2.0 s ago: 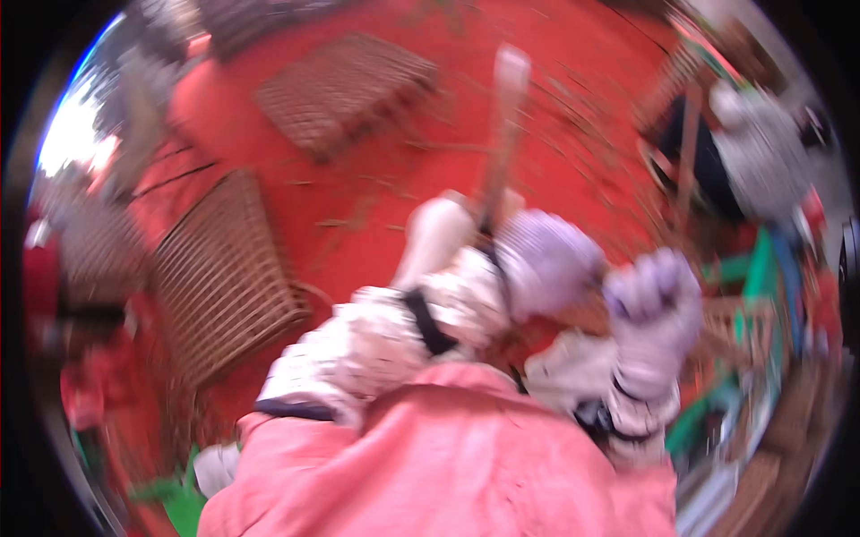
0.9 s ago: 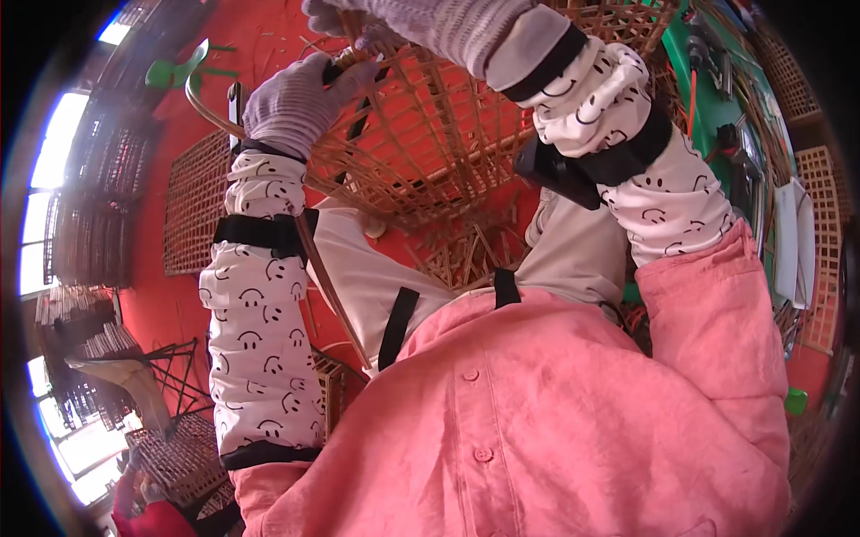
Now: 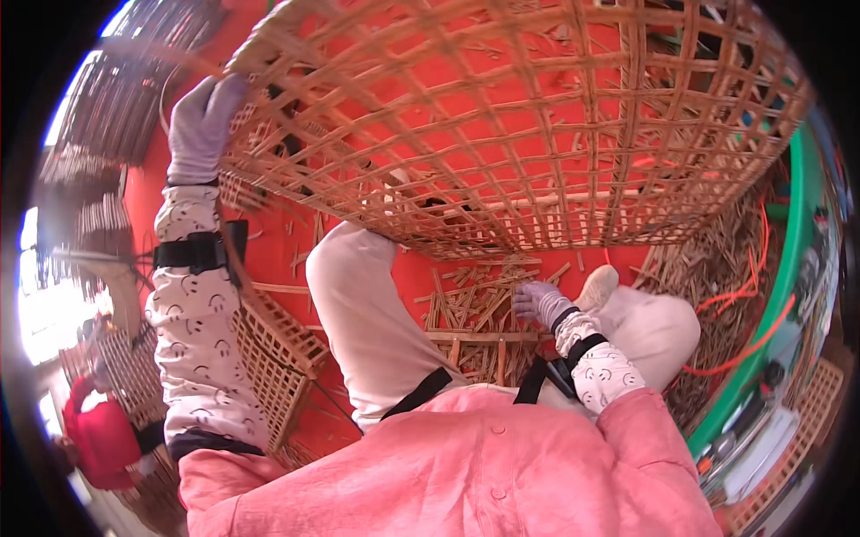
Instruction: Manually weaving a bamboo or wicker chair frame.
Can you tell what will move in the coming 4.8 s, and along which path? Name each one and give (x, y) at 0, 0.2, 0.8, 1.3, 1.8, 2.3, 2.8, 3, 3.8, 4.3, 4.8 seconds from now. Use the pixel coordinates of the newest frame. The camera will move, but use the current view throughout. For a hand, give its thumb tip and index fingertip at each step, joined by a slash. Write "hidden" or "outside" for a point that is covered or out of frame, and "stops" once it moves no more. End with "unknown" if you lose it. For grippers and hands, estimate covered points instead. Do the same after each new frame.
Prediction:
woven wicker chair frame: (524, 128) (437, 99) (350, 117) (347, 119) (363, 131) (458, 269) (480, 324) (463, 351) (459, 332) (466, 352) (464, 365)
thin wicker binding strip: (161, 54) (170, 93) (113, 122) (119, 121) (127, 85) (612, 140) (622, 256) (613, 294) (598, 308) (530, 397) (619, 339)
left hand: (237, 75)/(243, 87) (248, 126)/(241, 120) (252, 131)/(241, 138) (253, 125)/(245, 126) (284, 123)/(257, 128) (512, 186)/(449, 152) (528, 262)/(467, 233) (495, 298)/(433, 275) (488, 298)/(429, 254) (496, 316)/(448, 278) (491, 323)/(452, 292)
right hand: (518, 287)/(512, 294) (525, 268)/(511, 267) (514, 253)/(520, 260) (511, 261)/(516, 267) (490, 254)/(493, 263) (538, 232)/(636, 62) (522, 276)/(540, 214) (482, 312)/(493, 258) (472, 317)/(472, 288) (458, 381)/(454, 349) (509, 414)/(456, 359)

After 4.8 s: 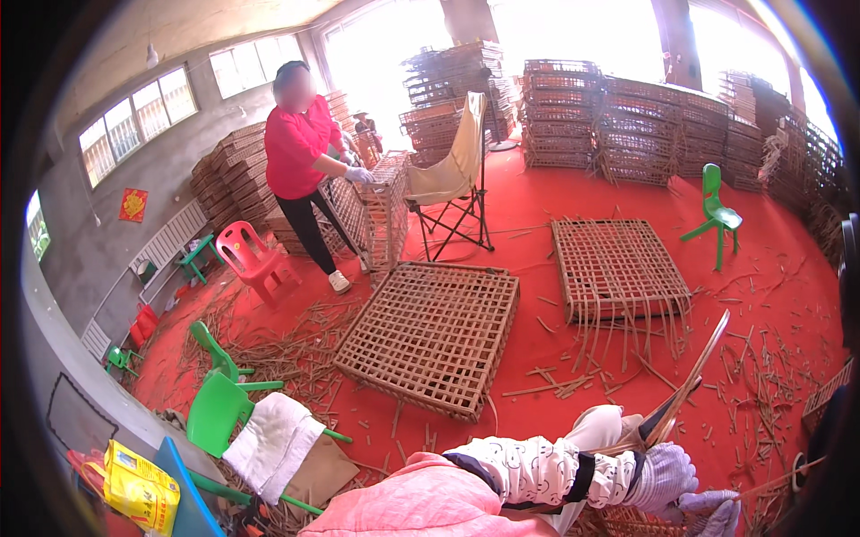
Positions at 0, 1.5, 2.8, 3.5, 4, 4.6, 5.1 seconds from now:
woven wicker chair frame: (625, 524) (680, 535) (679, 536) (660, 535) (635, 510) (679, 521) (672, 530)
thin wicker binding strip: (766, 486) (740, 530) (769, 415) (705, 438) (662, 452) (592, 466) (607, 447)
left hand: (669, 515)/(671, 490) (666, 505)/(673, 477) (667, 522)/(676, 491) (668, 513)/(671, 505) (688, 490)/(689, 491) (646, 503)/(665, 497) (666, 496)/(670, 489)
right hand: (731, 502)/(706, 493) (729, 533)/(715, 519) (775, 434)/(754, 455) (713, 456)/(725, 440) (692, 499)/(700, 492) (700, 479)/(709, 473) (698, 487)/(710, 480)

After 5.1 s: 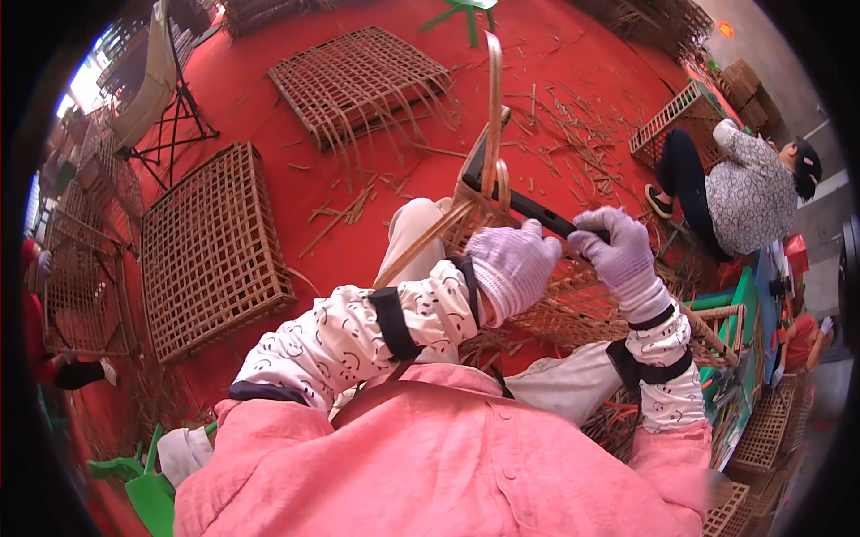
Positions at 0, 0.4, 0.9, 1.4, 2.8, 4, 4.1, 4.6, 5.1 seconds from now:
woven wicker chair frame: (571, 295) (555, 286) (542, 264) (566, 280) (575, 307) (575, 323) (560, 319) (554, 317) (567, 318)
thin wicker binding strip: (423, 244) (423, 219) (438, 227) (455, 238) (572, 236) (543, 275) (544, 273) (548, 266) (550, 259)
left hand: (534, 263)/(533, 253) (493, 265)/(501, 251) (455, 239)/(461, 237) (527, 286)/(538, 272) (605, 202)/(604, 186) (559, 300)/(527, 286) (583, 243)/(552, 223) (570, 229)/(564, 209) (557, 285)/(548, 276)
right hand: (569, 239)/(578, 226) (576, 251)/(584, 236) (579, 260)/(587, 245) (574, 240)/(580, 229) (566, 263)/(591, 239) (553, 265)/(560, 240) (550, 273)/(566, 244) (545, 273)/(552, 252) (547, 275)/(553, 252)

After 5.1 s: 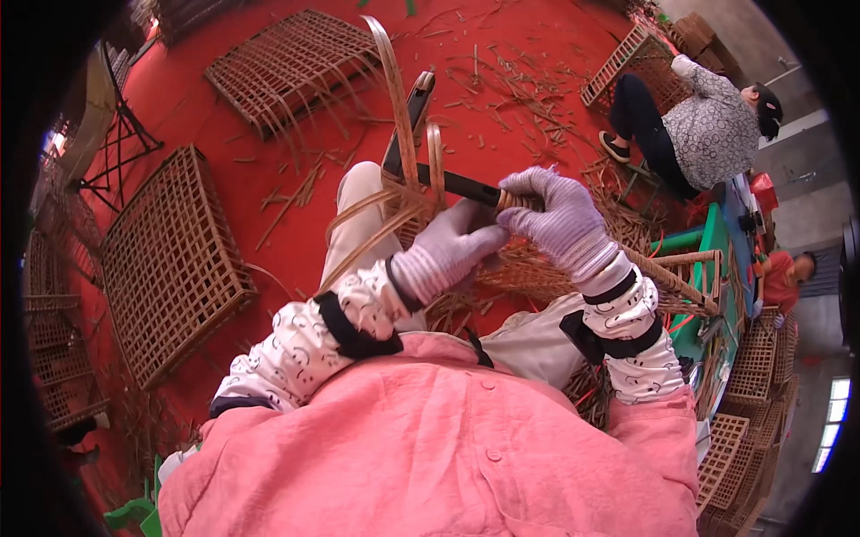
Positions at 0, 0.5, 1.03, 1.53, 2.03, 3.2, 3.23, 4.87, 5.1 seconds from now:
woven wicker chair frame: (531, 262) (538, 261) (532, 229) (499, 216) (536, 217) (535, 265) (523, 254) (516, 215) (513, 223)
thin wicker binding strip: (503, 201) (502, 230) (483, 293) (500, 269) (538, 289) hidden hidden hidden hidden
left hand: (513, 226)/(504, 221) (504, 238)/(496, 257) (480, 270)/(494, 246) (484, 295)/(495, 277) (516, 288)/(529, 245) (513, 223)/(486, 200) (513, 229)/(486, 207) (543, 175)/(536, 170) (544, 185)/(534, 172)
right hand: (502, 219)/(505, 194) (487, 227)/(503, 207) (487, 267)/(504, 230) (505, 299)/(534, 254) (511, 293)/(514, 254) (536, 169)/(529, 182) (531, 180)/(524, 193) (628, 251)/(629, 245) (628, 259)/(631, 252)

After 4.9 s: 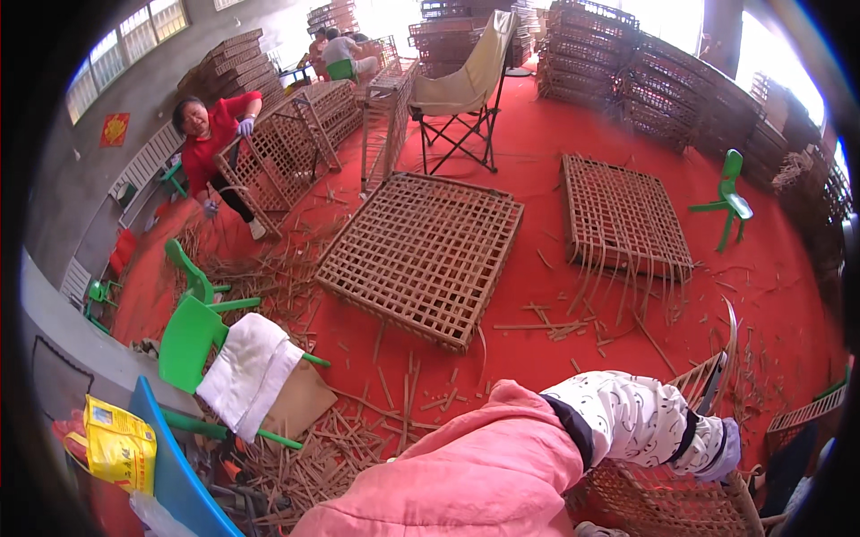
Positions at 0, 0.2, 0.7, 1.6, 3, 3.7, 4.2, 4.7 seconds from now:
woven wicker chair frame: (665, 490) (662, 495) (698, 522) (697, 500) (719, 493) (718, 500) (710, 492) (701, 515)
thin wicker binding strip: hidden hidden (710, 429) (742, 411) (755, 408) (754, 410) (758, 409) (740, 404)
left hand: (703, 479)/(703, 472) (700, 487)/(703, 474) (698, 457)/(715, 442) (731, 438)/(731, 431) (745, 432)/(722, 428) (744, 436)/(718, 429) (749, 436)/(726, 435) (733, 415)/(718, 420)

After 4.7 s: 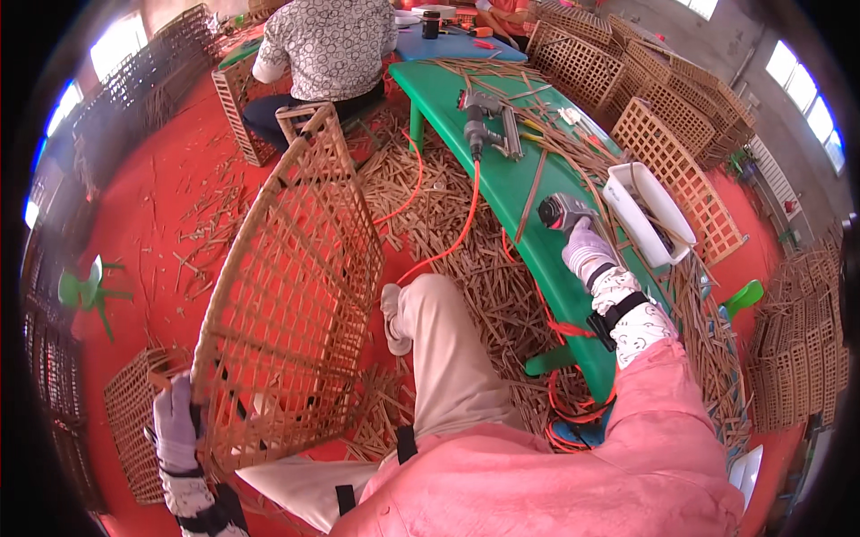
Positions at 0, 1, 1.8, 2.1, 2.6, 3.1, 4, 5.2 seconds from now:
woven wicker chair frame: (289, 302) (288, 270) (240, 333) (239, 331) (246, 332) (251, 351) (299, 282) (256, 343)
thin wicker binding strip: (168, 376) (167, 425) (163, 357) (165, 355) (171, 358) hidden hidden hidden
gray pneumatic nail gun: (571, 217) (464, 91) (329, 349) (312, 361) (316, 377) (340, 188) (587, 223) (587, 223)
pink-handled cutters: (585, 134) hidden hidden hidden hidden hidden hidden (527, 191)
left hand: (179, 382)/(196, 385) (197, 434)/(195, 407) (183, 360)/(198, 380) (183, 357)/(199, 379) (187, 363)/(200, 380) (192, 385)/(181, 366) (202, 414)/(193, 396) (219, 391)/(182, 376)
right hand: (569, 244)/(586, 221) (451, 108)/(459, 91) (331, 410)/(312, 394) (312, 363)/(285, 376) (315, 370)/(280, 392) (339, 222)/(340, 215) (571, 128)/(575, 134) (523, 227)/(527, 183)

